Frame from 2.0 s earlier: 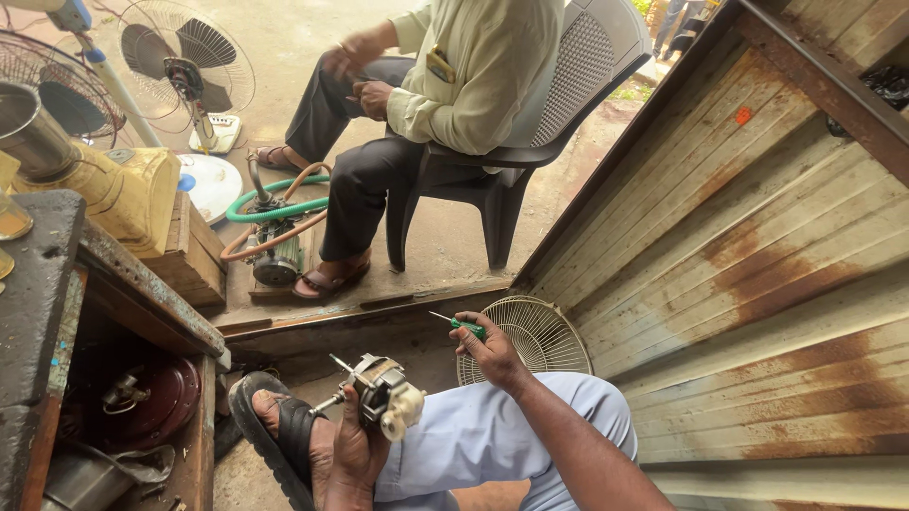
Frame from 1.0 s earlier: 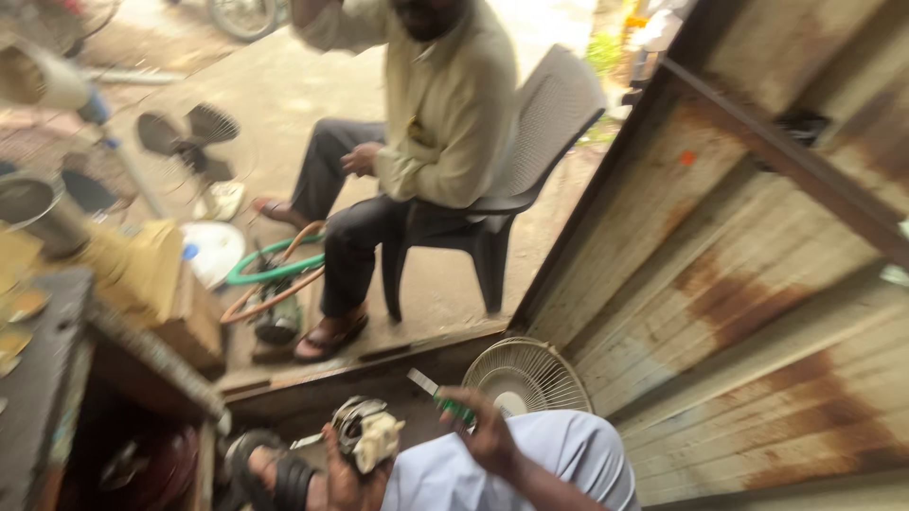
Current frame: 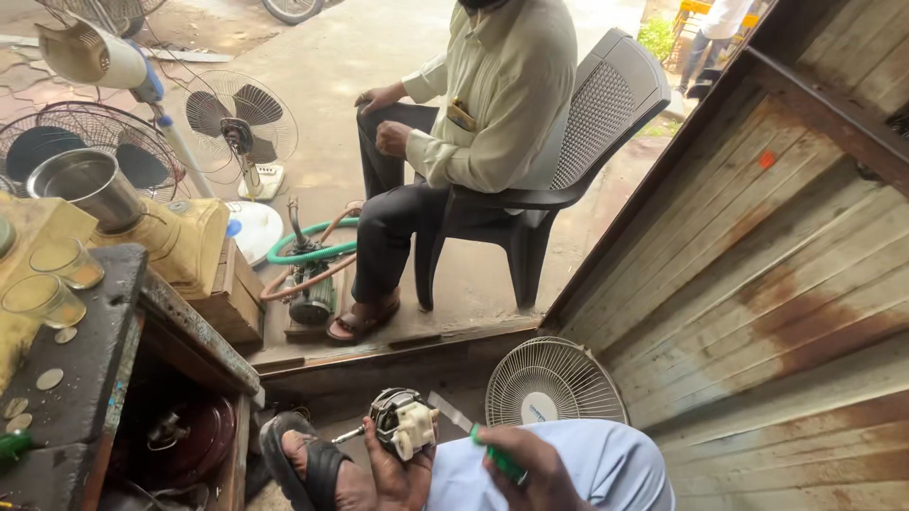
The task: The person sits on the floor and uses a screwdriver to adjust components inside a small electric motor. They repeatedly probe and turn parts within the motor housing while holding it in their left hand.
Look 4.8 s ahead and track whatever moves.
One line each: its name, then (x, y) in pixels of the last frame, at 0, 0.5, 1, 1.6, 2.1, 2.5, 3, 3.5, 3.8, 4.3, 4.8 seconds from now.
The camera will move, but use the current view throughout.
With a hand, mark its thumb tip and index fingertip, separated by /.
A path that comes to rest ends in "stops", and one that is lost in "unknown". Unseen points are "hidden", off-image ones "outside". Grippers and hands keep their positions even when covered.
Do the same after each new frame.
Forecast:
green-handled screwdriver: (480, 437) (440, 487) (440, 486) (447, 495) (422, 482) (419, 479) (417, 478) (423, 462) (427, 461) (419, 453) (414, 446)
right hand: (483, 457)/(481, 430) outside/(441, 488) outside/(440, 486) outside/(451, 499) (427, 507)/(421, 480) (422, 507)/(416, 480) (423, 506)/(416, 477) (420, 471)/(424, 454) (431, 476)/(426, 458) (421, 465)/(422, 455) (405, 460)/(414, 436)

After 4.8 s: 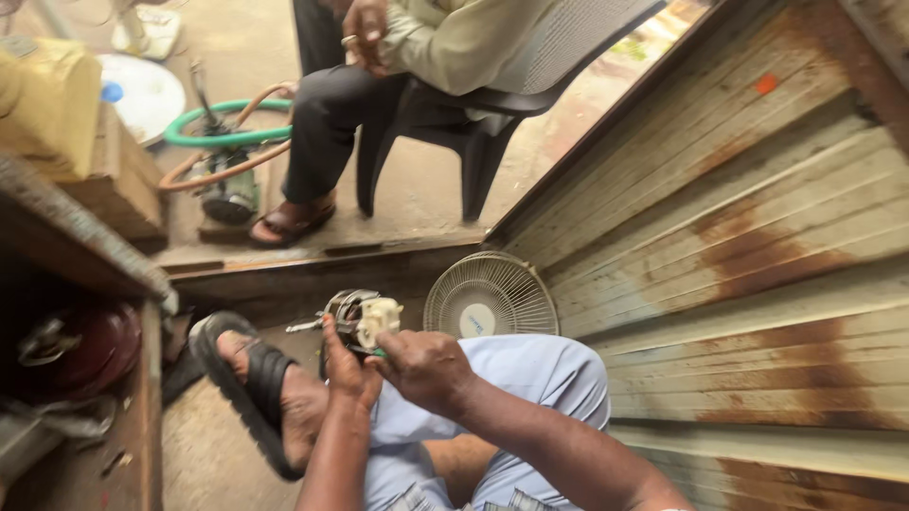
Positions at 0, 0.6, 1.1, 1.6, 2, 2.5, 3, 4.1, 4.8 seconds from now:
right hand: (370, 363)/(380, 341) (375, 364)/(369, 335) (383, 354)/(375, 331) (378, 352)/(385, 342) (390, 358)/(384, 335) (392, 361)/(385, 337) (382, 341)/(383, 331) (377, 330)/(382, 306) (382, 347)/(378, 298)

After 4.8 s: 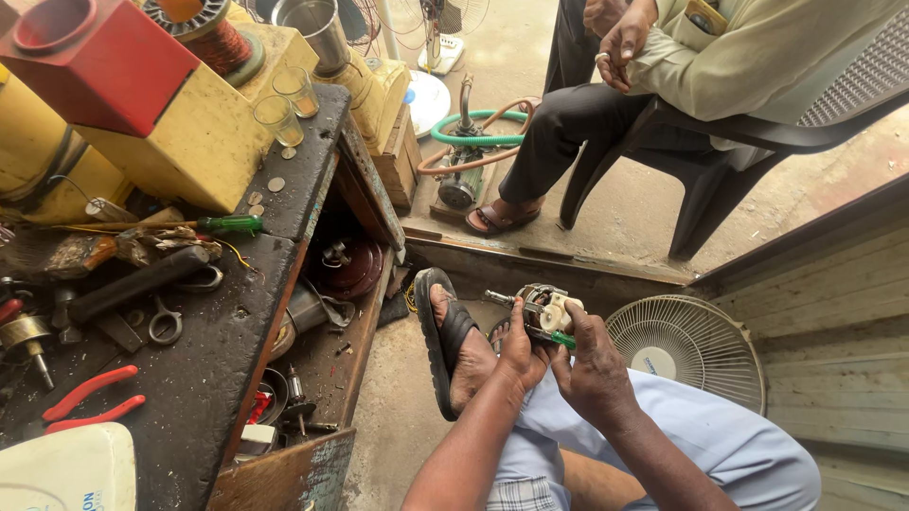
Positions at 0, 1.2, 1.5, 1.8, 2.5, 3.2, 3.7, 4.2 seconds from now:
right hand: (559, 350)/(570, 303) (560, 356)/(566, 307) (562, 356)/(565, 312) (562, 355)/(563, 317) (558, 347)/(571, 315) (552, 351)/(564, 325) stops

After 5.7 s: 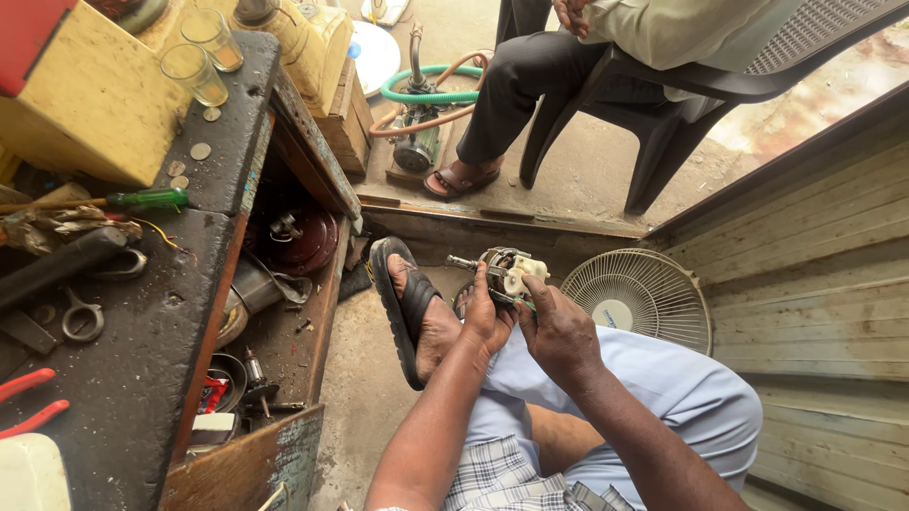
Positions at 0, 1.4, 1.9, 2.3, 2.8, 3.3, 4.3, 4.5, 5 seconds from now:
right hand: (519, 308)/(528, 277) (519, 310)/(534, 282) (522, 314)/(524, 289) (515, 311)/(529, 289) (525, 310)/(538, 290) (525, 319)/(542, 287) (523, 317)/(532, 298) (531, 319)/(535, 308) (534, 311)/(533, 296)

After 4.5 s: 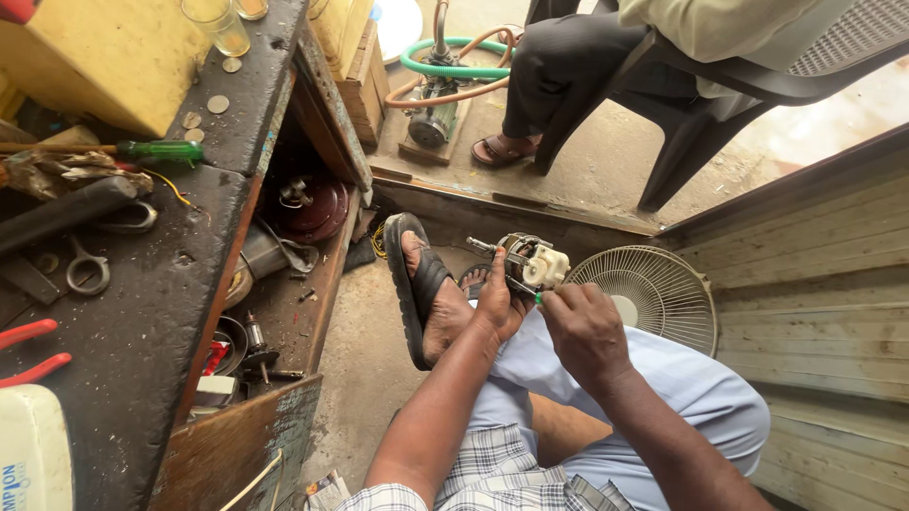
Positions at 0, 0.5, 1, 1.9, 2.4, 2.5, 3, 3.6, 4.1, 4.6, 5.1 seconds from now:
green-handled screwdriver: (538, 297) (539, 296) (538, 308) (549, 313) (598, 306) (591, 303) (589, 303) (595, 304) (592, 310) (597, 296) (603, 305)
left hand: (498, 244)/(529, 248) (496, 239)/(530, 234) (494, 246)/(527, 249) (501, 250)/(528, 250) (501, 251)/(527, 246) (503, 251)/(527, 245) (505, 252)/(528, 247) (507, 256)/(528, 251) (516, 260)/(535, 242) (517, 242)/(537, 232) (520, 250)/(541, 243)
right hand: (542, 309)/(547, 298) (545, 301)/(546, 286) (546, 318)/(547, 304) (550, 326)/(562, 321) (592, 313)/(609, 308) (584, 310)/(600, 305) (582, 308)/(600, 307) (586, 308)/(603, 313) (592, 321)/(603, 316) (593, 298)/(601, 289) (599, 306)/(609, 301)

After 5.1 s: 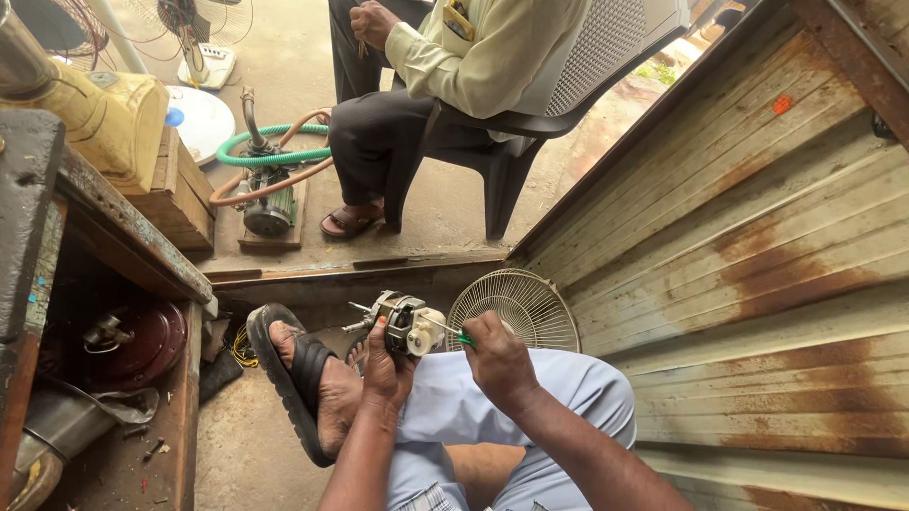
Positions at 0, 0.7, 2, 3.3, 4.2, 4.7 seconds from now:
green-handled screwdriver: (463, 336) (455, 333) (468, 335) (448, 335) (454, 331) (444, 324)
right hand: (460, 339)/(467, 331) (458, 341)/(461, 333) (448, 335)/(464, 325) (460, 346)/(452, 335) (462, 343)/(449, 327) (463, 343)/(445, 321)

